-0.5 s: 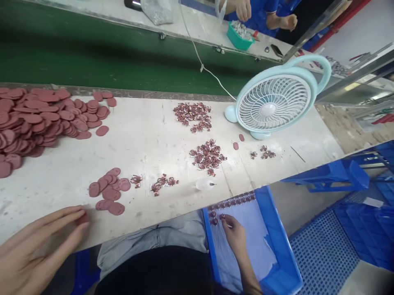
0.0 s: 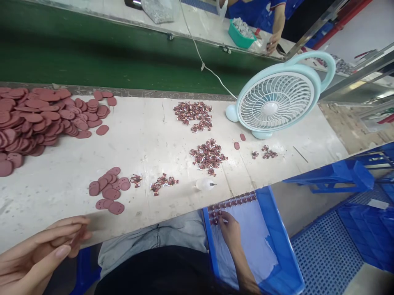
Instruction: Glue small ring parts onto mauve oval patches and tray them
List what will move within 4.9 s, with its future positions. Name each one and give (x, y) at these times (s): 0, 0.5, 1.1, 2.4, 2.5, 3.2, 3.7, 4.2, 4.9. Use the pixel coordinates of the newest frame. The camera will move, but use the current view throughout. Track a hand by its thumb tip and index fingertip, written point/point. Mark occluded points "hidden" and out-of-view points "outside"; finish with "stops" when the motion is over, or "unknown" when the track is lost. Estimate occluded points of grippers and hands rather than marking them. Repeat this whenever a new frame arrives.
translucent glue bottle: (203, 185) (203, 185) (209, 214) (205, 232) (205, 231) (207, 236) (201, 189) (203, 184) (203, 184)
mauve oval patch: hidden (106, 246) (157, 236) (167, 235) (166, 236) (165, 239) (156, 237) (127, 239) (130, 237)
small metal ring part: hidden hidden (169, 182) (169, 182) (169, 182) (169, 182) (169, 182) (169, 182) (167, 202)

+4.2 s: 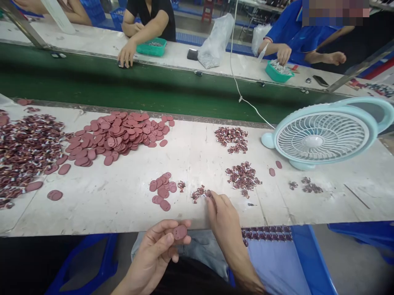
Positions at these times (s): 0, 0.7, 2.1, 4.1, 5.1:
translucent glue bottle: (241, 203) (241, 203) (241, 203) (241, 203) (257, 248)
mauve oval patch: (180, 233) (181, 232) (201, 242) (262, 247) hidden
small metal ring part: (208, 194) (207, 211) (206, 238) (261, 245) hidden
mauve oval patch: hidden hidden hidden (163, 220) (208, 244)
left hand: (176, 231)/(176, 224) (178, 232)/(176, 227) (200, 247)/(199, 253) (163, 215)/(164, 208) (208, 247)/(207, 236)
right hand: (210, 199)/(208, 191) (207, 214)/(204, 211) (203, 252)/(207, 242) (261, 243)/(261, 244) (253, 248)/(244, 232)

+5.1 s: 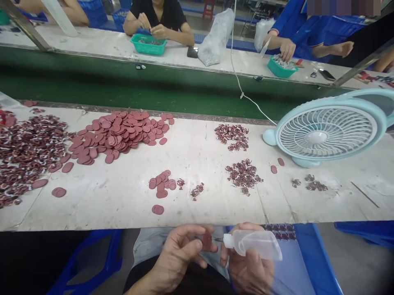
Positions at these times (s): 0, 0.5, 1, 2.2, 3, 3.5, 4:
translucent glue bottle: (254, 244) (250, 245) (245, 245) (238, 200) stops
mauve oval patch: (206, 240) (205, 239) (204, 238) (177, 230) (190, 235) (197, 237) (200, 238)
small metal ring part: hidden hidden hidden (195, 190) (200, 236) (202, 233) (204, 234)
left hand: (206, 243)/(205, 232) (204, 239)/(205, 229) (201, 238)/(203, 229) (175, 230)/(178, 223) (189, 243)/(186, 233) (197, 244)/(193, 247) (199, 244)/(195, 249)

